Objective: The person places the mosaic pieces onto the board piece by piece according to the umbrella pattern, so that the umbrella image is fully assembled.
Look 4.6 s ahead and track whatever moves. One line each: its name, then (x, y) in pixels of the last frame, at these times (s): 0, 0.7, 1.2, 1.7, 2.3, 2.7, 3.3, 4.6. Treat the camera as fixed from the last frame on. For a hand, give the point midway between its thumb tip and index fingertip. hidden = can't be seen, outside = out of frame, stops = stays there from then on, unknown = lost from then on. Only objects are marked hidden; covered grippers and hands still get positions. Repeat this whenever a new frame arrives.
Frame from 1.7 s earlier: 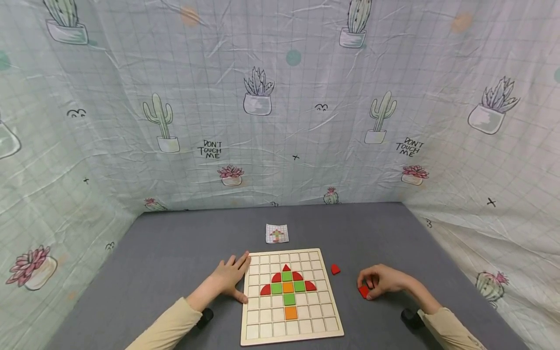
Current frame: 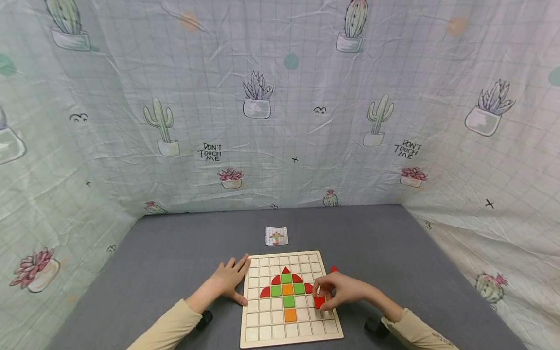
red quarter-circle mosaic piece: (318, 302) (296, 320) (291, 326) stops
right hand: (316, 306) (293, 325) (287, 330) (291, 326) (291, 329) (291, 329) (301, 311) (335, 274)

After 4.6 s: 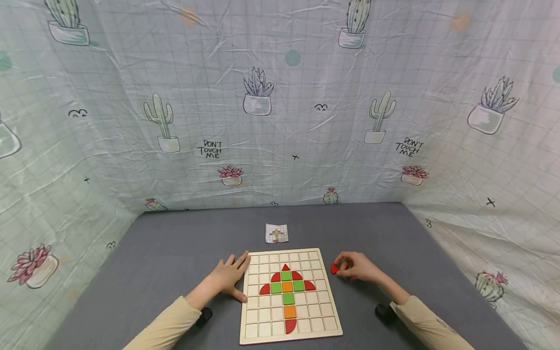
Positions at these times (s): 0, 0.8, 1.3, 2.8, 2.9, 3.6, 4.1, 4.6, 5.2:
red quarter-circle mosaic piece: (334, 268) (334, 268) (333, 267) (324, 267) (322, 269) (297, 297) (283, 312) (277, 324) (277, 326)
right hand: (335, 272) (333, 269) (332, 271) (325, 272) (322, 274) (299, 303) (284, 318) (280, 328) (279, 329)

